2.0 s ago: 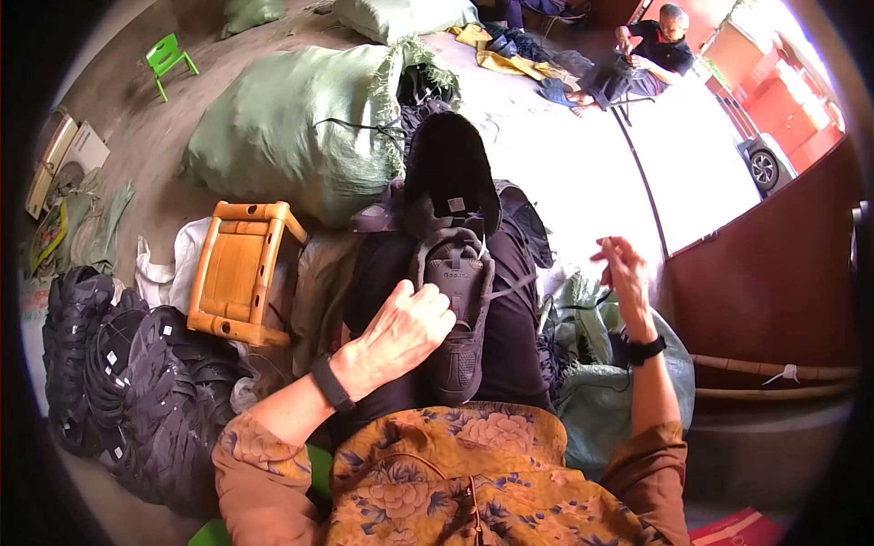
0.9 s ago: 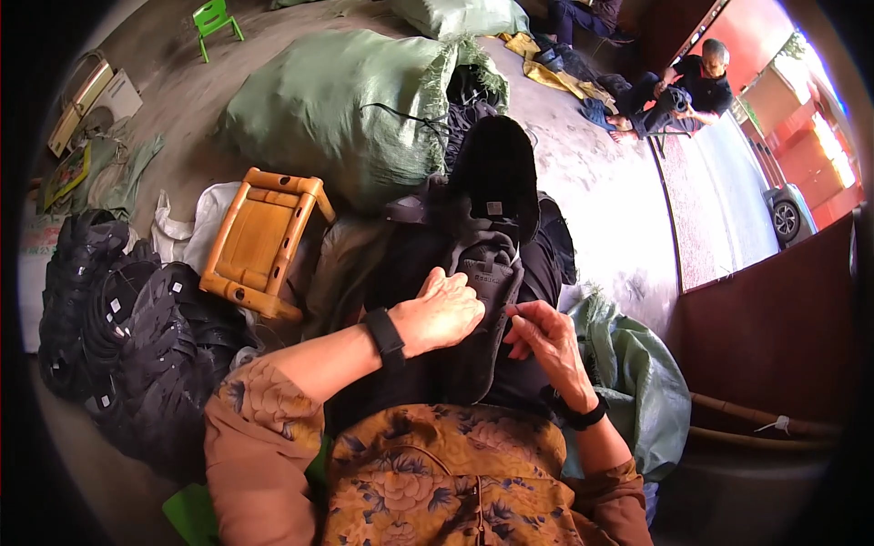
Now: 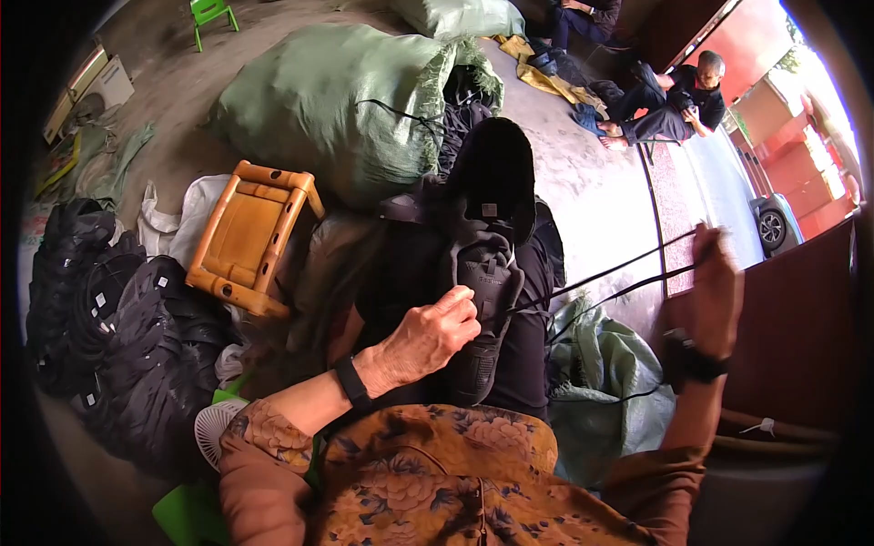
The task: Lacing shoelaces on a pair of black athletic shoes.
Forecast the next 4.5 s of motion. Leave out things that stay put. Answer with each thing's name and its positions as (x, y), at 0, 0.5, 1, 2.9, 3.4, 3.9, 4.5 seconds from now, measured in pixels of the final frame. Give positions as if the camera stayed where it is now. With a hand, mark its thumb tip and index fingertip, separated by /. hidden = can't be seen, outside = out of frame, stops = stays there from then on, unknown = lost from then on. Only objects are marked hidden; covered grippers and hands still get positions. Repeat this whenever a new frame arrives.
dark flat shoelace: (601, 276) (649, 296) (631, 333) (634, 317) (523, 307) (418, 325) (437, 336)
left hand: (466, 334)/(467, 329) (443, 334)/(445, 332) (526, 344)/(548, 312) (525, 365)/(549, 333) (376, 216)/(397, 208) (152, 236)/(154, 232) (275, 262)/(282, 261)

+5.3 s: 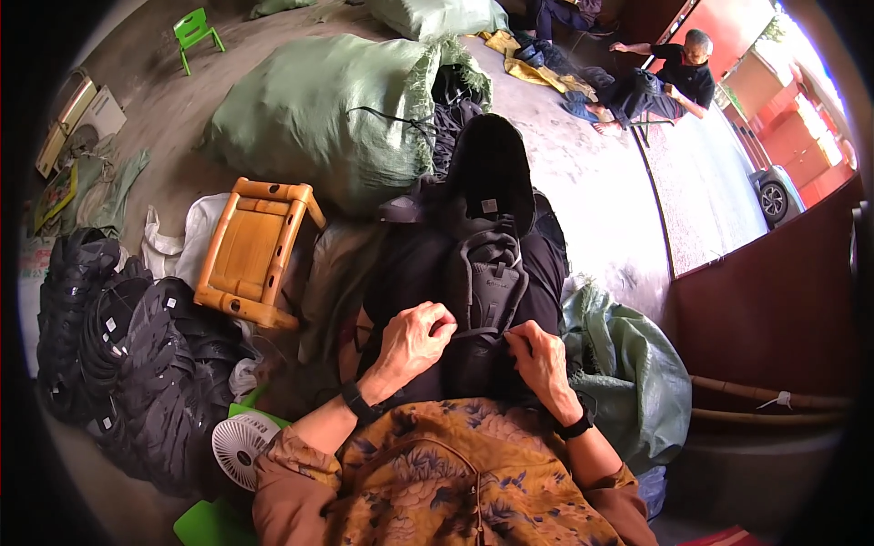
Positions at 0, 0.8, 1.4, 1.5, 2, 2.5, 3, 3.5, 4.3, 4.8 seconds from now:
black athletic shoe upper: (488, 300) (488, 299) (481, 299) (483, 298) (491, 299) (481, 298) (478, 294) (476, 298) (481, 299) (457, 296)
dark flat shoelace: (478, 332) (510, 338) (522, 350) (523, 350) (642, 301) (532, 316) (513, 330) (537, 317) (587, 274) (596, 280)
left hand: (450, 323)/(446, 322) (461, 326)/(461, 321) (469, 333)/(466, 320) (468, 333)/(466, 324) (471, 334)/(468, 328) (484, 348)/(479, 340) (488, 338)/(488, 333) (463, 321)/(461, 316) (471, 334)/(470, 320) (462, 317)/(482, 312)
right hand: (509, 336)/(514, 337) (517, 330)/(513, 316) (500, 328)/(504, 324) (499, 319)/(503, 317) (830, 207)/(826, 201) (568, 300)/(565, 299) (531, 320)/(529, 326) (588, 302)/(584, 300) (673, 245)/(658, 244) (854, 268)/(853, 255)

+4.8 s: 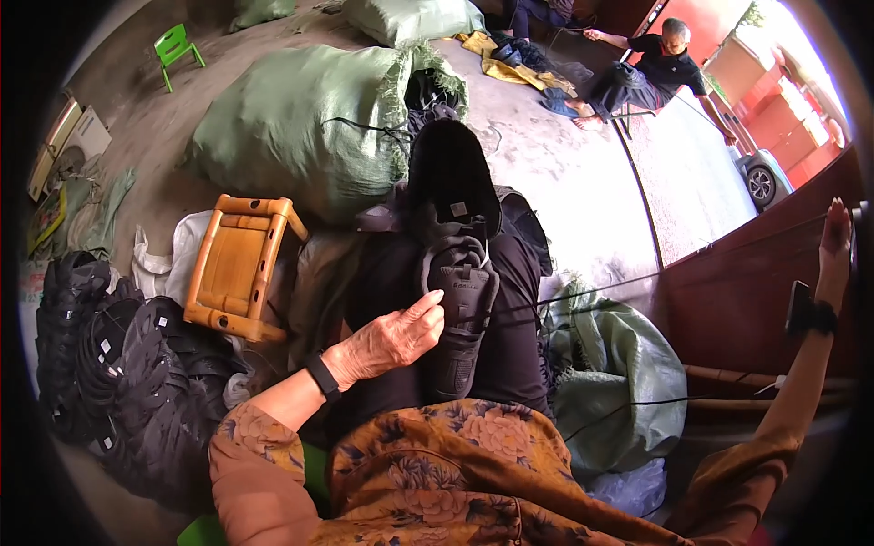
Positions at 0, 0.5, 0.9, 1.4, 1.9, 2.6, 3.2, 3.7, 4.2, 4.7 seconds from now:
black athletic shoe upper: (457, 302) (480, 308) (477, 305) (477, 305) (482, 302) (483, 300) (474, 305) stops
dark flat shoelace: (615, 284) (640, 291) (419, 310) (422, 333) (458, 329) (471, 333) (476, 336) (513, 328) (624, 287) (505, 309)
left hand: (441, 323)/(457, 318) (470, 299)/(485, 273) (254, 243)/(261, 232) (211, 287)/(216, 282) (423, 320)/(424, 319) (442, 318)/(438, 320) (439, 317)/(443, 314) (466, 339)/(470, 331) (454, 336)/(464, 314) (443, 318)/(435, 310)

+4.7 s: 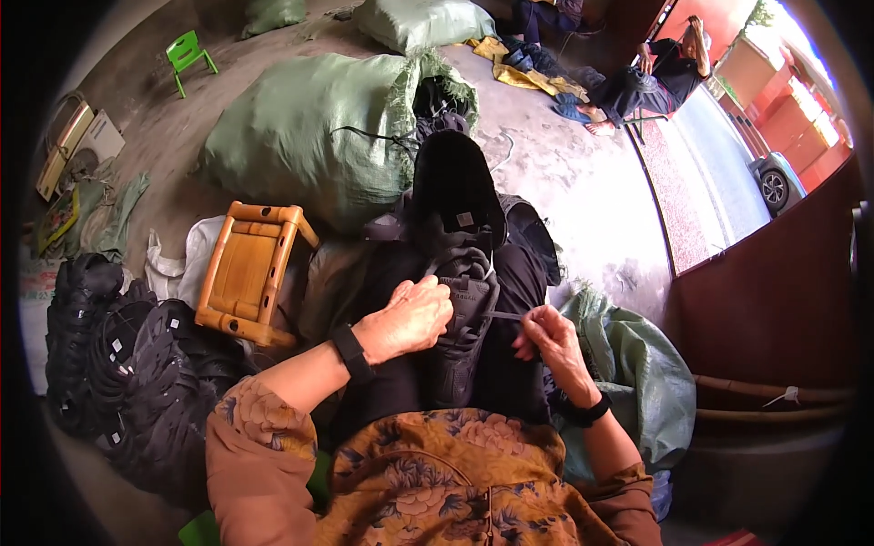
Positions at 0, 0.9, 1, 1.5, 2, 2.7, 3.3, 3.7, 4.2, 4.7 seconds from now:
dark flat shoelace: (504, 315) (494, 326) (491, 331) (519, 347) (463, 320) (615, 272) (655, 265) (465, 337) (467, 340) (474, 332)
left hand: (440, 328)/(431, 320) (476, 353)/(472, 343) (478, 342)/(474, 336) (441, 320)/(435, 321) (464, 305)/(461, 314) (451, 338)/(443, 333) (478, 334)/(491, 305) (408, 248)/(414, 240) (468, 292)/(462, 272) (472, 304)/(462, 286)
right hand: (528, 320)/(524, 322) (507, 325)/(505, 333) (516, 311)/(508, 326) (565, 322)/(551, 316) (483, 335)/(471, 329) (748, 227)/(739, 213) (817, 186)/(807, 167) (585, 311)/(579, 314) (484, 344)/(484, 337) (482, 338)/(487, 335)

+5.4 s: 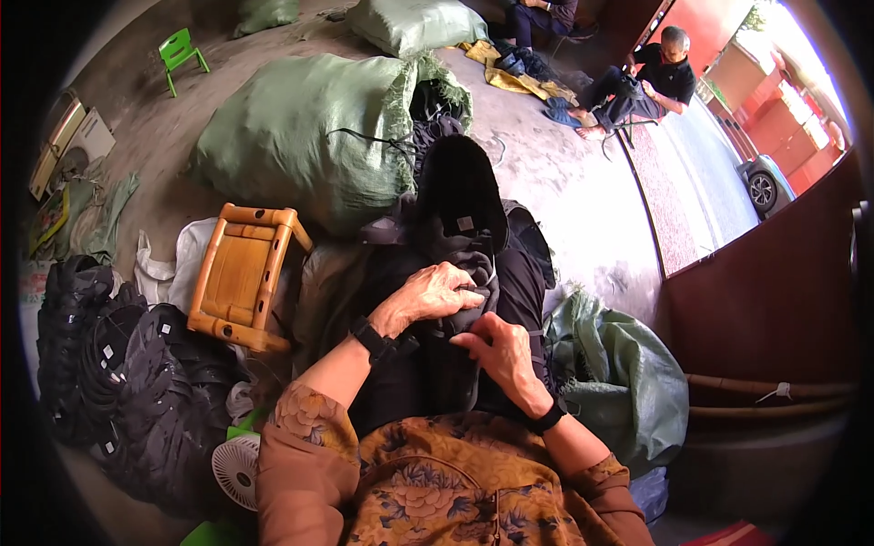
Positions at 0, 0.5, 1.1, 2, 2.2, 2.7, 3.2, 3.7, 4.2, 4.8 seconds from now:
black athletic shoe upper: (464, 311) (461, 315) (458, 313) (461, 312) (460, 313) (459, 309) (455, 295) (466, 310) stops
dark flat shoelace: (453, 336) (527, 306) (381, 286) (450, 329) (451, 328) (448, 328) (440, 314) (444, 336) (405, 339) (341, 329)
left hand: (477, 302)/(469, 293) (479, 345)/(484, 324) (265, 193)/(275, 186) (439, 332)/(432, 307) (439, 334)/(430, 316) (434, 327)/(428, 322) (426, 290)/(423, 286) (435, 335)/(419, 326) (364, 346)/(366, 341) (134, 329)/(136, 327)
right hand: (457, 336)/(477, 337) (656, 225)/(619, 255) (505, 306)/(487, 297) (502, 337)/(484, 331) (496, 344)/(482, 334) (482, 343)/(481, 333) (466, 325)/(469, 317) (525, 183)/(543, 117) (529, 279)/(524, 254) (496, 289)/(491, 276)

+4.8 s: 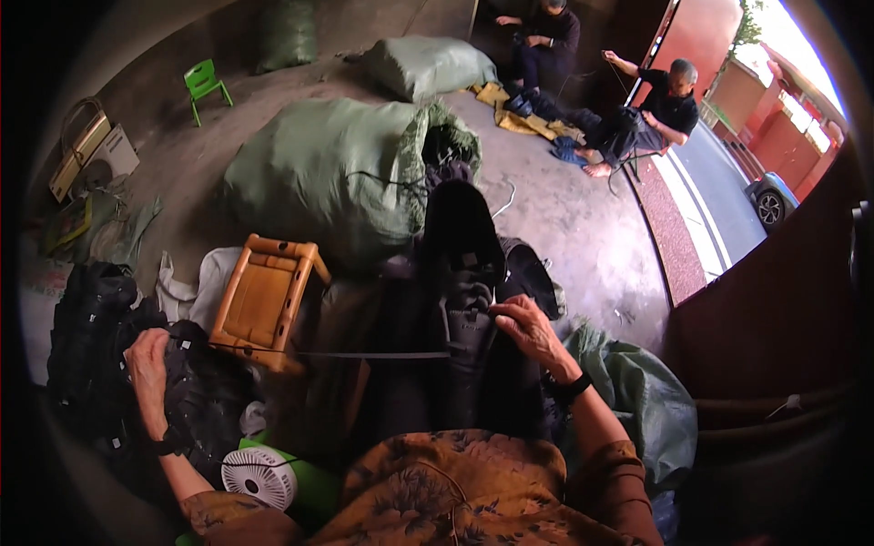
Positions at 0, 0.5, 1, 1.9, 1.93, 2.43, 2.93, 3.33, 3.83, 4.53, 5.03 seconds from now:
dark flat shoelace: (355, 355) (346, 358) (457, 325) (465, 321) (465, 322) (467, 322) (470, 358) (544, 370) (477, 358) (520, 367) (479, 359)
left hand: (161, 335)/(162, 334) (139, 327)/(140, 319) (402, 339)/(405, 335) (456, 356)/(457, 360) (457, 356)/(457, 360) (463, 356)/(464, 336) (458, 355)/(458, 341) (431, 358)/(427, 341) (403, 329)/(403, 333) (276, 291)/(281, 287) (277, 278)/(274, 264)
right hand: (497, 319)/(493, 309) (487, 331)/(489, 312) (482, 335)/(483, 320) (479, 328)/(480, 325) (480, 328)/(480, 325) (490, 326)/(486, 319) (487, 362)/(503, 358) (689, 377)/(689, 383) (531, 358)/(510, 359) (688, 356)/(687, 353) (622, 337)/(618, 332)

